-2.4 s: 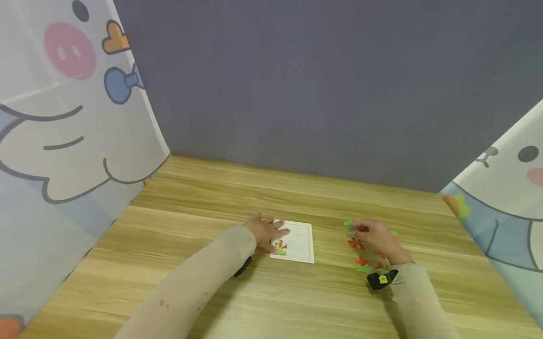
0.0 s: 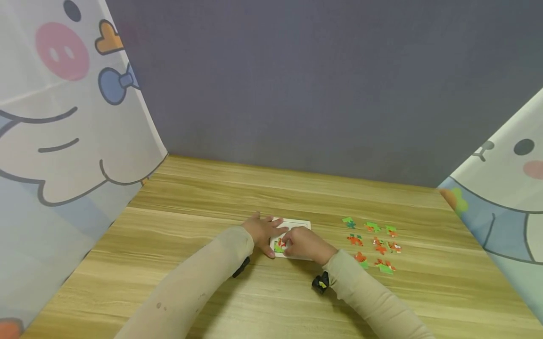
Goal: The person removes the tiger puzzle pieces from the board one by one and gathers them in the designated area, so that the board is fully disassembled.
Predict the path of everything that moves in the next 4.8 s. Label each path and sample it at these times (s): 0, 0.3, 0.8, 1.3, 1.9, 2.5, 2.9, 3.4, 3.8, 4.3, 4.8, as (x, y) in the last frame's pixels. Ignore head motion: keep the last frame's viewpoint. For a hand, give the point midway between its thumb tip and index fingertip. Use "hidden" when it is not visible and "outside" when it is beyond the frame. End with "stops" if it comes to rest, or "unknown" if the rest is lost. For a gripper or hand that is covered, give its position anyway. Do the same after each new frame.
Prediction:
green and orange corner puzzle piece: (280, 246) (280, 246) (280, 245) (280, 245) (289, 244) (303, 245) (319, 246) (339, 252) (347, 253) (357, 256) (374, 258)
right hand: (284, 253) (284, 251) (285, 250) (282, 251) (288, 243) (303, 243) (318, 244) (340, 250) (349, 250) (361, 254) (380, 257)

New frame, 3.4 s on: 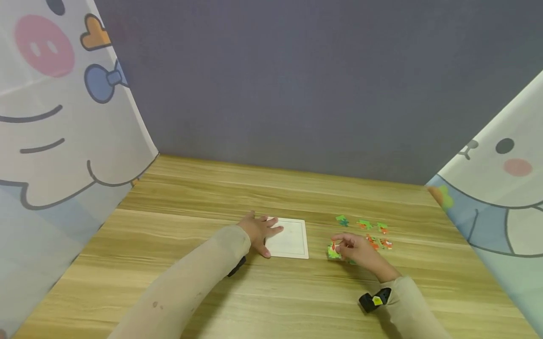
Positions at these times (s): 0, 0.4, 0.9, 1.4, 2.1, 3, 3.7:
green and orange corner puzzle piece: (333, 250) (342, 251) (351, 254) (367, 255) (380, 258) (392, 260) hidden
right hand: (335, 248) (344, 249) (355, 251) (373, 254) (384, 257) (396, 258) unknown

